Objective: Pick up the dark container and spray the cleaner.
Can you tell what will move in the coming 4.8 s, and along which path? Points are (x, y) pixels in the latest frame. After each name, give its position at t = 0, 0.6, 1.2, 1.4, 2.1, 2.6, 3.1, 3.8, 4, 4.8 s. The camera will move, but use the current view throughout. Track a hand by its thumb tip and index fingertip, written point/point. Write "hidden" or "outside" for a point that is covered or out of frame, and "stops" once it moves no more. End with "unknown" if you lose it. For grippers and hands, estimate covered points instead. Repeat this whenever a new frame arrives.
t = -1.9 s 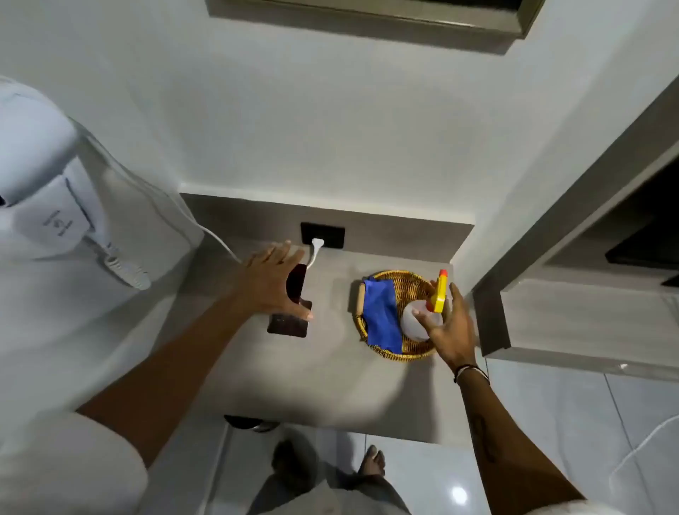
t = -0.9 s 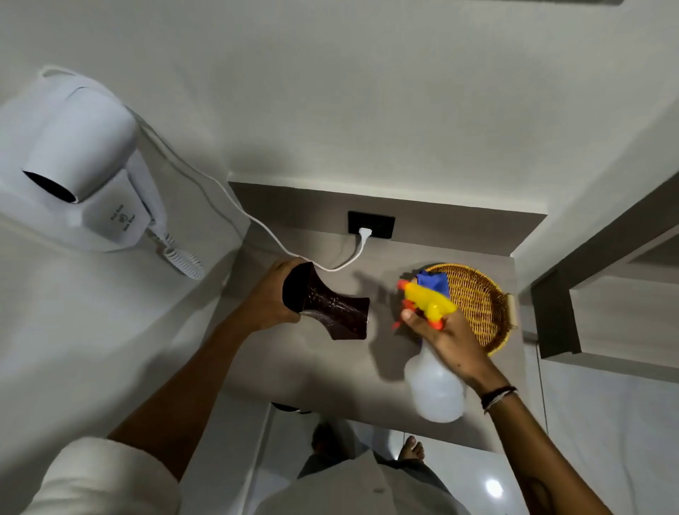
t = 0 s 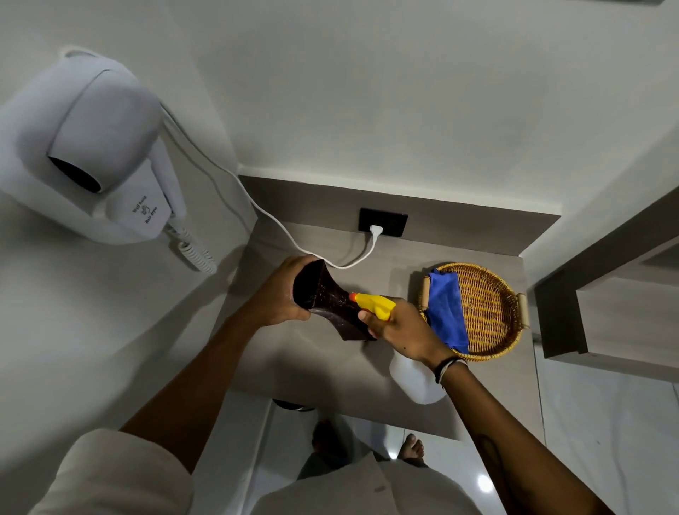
dark red hourglass-shaped container: (332, 303) (334, 292) (337, 294) (336, 293) (341, 306) (322, 306) (323, 310) (330, 294) (326, 290) (326, 304)
white spray bottle with yellow trigger: (408, 361) (426, 362) (418, 351) (419, 352) (432, 371) (380, 385) (387, 393) (402, 390) (399, 382) (404, 368)
left hand: (309, 319)/(316, 264) (335, 268)/(316, 243) (310, 308)/(322, 248) (309, 309)/(319, 249) (325, 283)/(310, 261) (294, 337)/(297, 277) (297, 340)/(296, 281) (321, 284)/(307, 256) (312, 318)/(306, 261) (297, 325)/(310, 263)
right hand: (361, 313)/(356, 292) (381, 309)/(380, 297) (366, 301)/(361, 282) (366, 303)/(361, 284) (388, 320)/(385, 314) (340, 331)/(340, 311) (346, 339)/(344, 319) (361, 334)/(364, 330) (356, 326)/(354, 316) (366, 313)/(365, 293)

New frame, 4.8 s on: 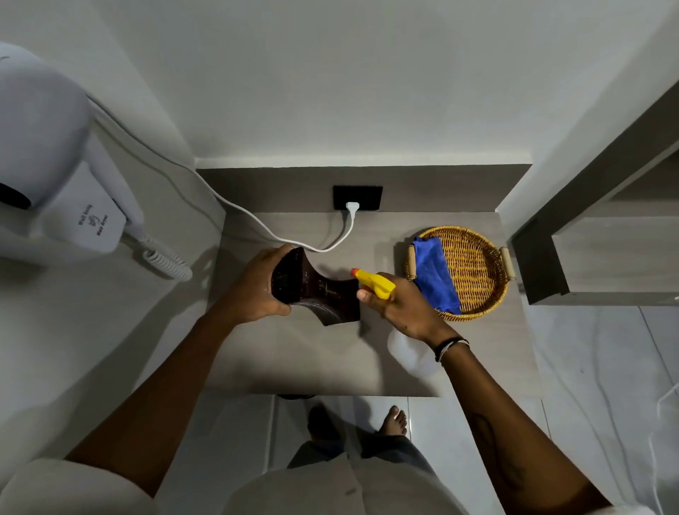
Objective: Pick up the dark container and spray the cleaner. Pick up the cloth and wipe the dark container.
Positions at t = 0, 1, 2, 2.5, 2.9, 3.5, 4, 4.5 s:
dark red hourglass-shaped container: (317, 290) (330, 285) (328, 286) (309, 287) (299, 291) (295, 293) (297, 291) (304, 294)
white spray bottle with yellow trigger: (406, 339) (487, 259) stops
blue cloth: (435, 275) (435, 275) (426, 253) (342, 274) (337, 289) (336, 288) (337, 288) (373, 310)
left hand: (290, 316)/(293, 250) (308, 309)/(314, 246) (309, 311)/(309, 251) (293, 318)/(285, 261) (280, 325)/(274, 265) (281, 325)/(274, 262) (285, 324)/(276, 263) (290, 313)/(281, 263)
right hand: (360, 292)/(355, 272) (492, 235)/(534, 219) (428, 277)/(433, 246) (360, 305)/(359, 258) (352, 326)/(340, 284) (343, 330)/(340, 281) (344, 331)/(341, 282) (373, 327)/(378, 291)

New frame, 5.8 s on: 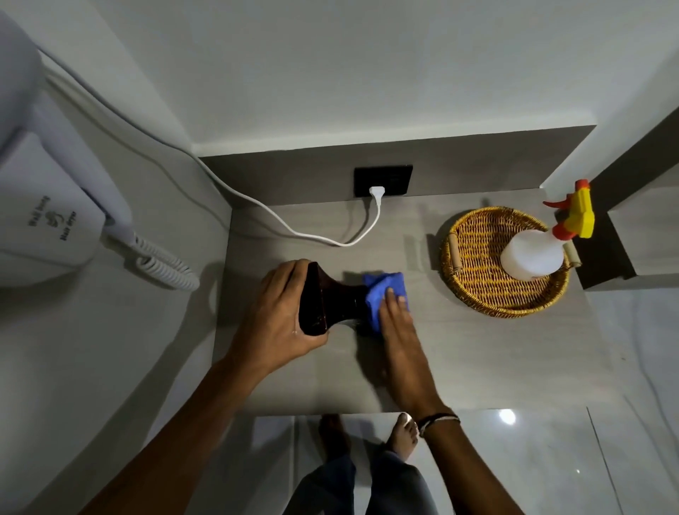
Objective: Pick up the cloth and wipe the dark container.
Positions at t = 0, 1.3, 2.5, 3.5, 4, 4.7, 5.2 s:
dark red hourglass-shaped container: (339, 302) (336, 298) (327, 299) (356, 299) (346, 307) (363, 299) (366, 301)
blue cloth: (383, 294) (386, 288) (364, 285) (322, 286) (418, 321) (322, 286) (335, 281)
left hand: (322, 333)/(305, 270) (323, 331)/(301, 264) (318, 329)/(302, 267) (324, 332)/(306, 270) (328, 288)/(306, 275) (326, 330)/(307, 270) (328, 330)/(309, 267)
right hand: (390, 356)/(388, 298) (400, 343)/(395, 286) (375, 325)/(379, 272) (333, 339)/(327, 280) (418, 328)/(409, 295) (351, 333)/(341, 274) (349, 336)/(344, 275)

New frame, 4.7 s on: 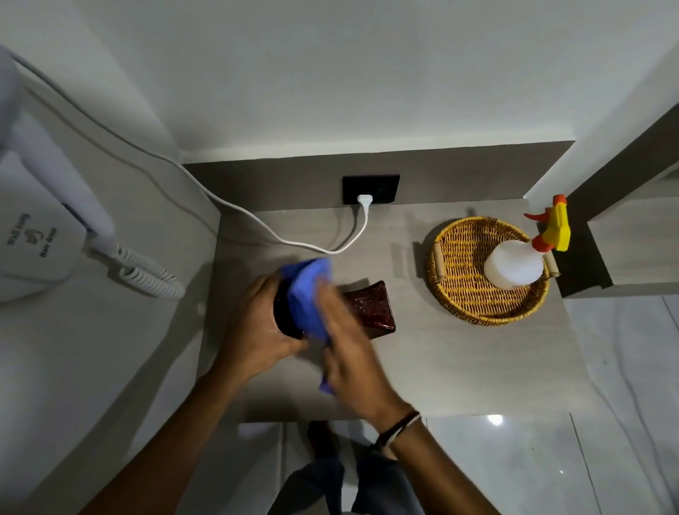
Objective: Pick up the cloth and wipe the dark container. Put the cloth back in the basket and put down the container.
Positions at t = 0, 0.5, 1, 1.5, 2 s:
dark red hourglass-shaped container: (348, 308) (351, 311) (350, 310) (342, 296) (376, 278)
blue cloth: (307, 296) (320, 291) (321, 292) (390, 285) (460, 251)
left hand: (310, 339)/(293, 279) (312, 339)/(295, 276) (313, 340)/(303, 273) (334, 322)/(316, 253) (400, 311)/(364, 235)
right hand: (334, 342)/(325, 285) (333, 345)/(329, 285) (333, 358)/(329, 291) (412, 337)/(407, 282) (458, 278)/(465, 246)

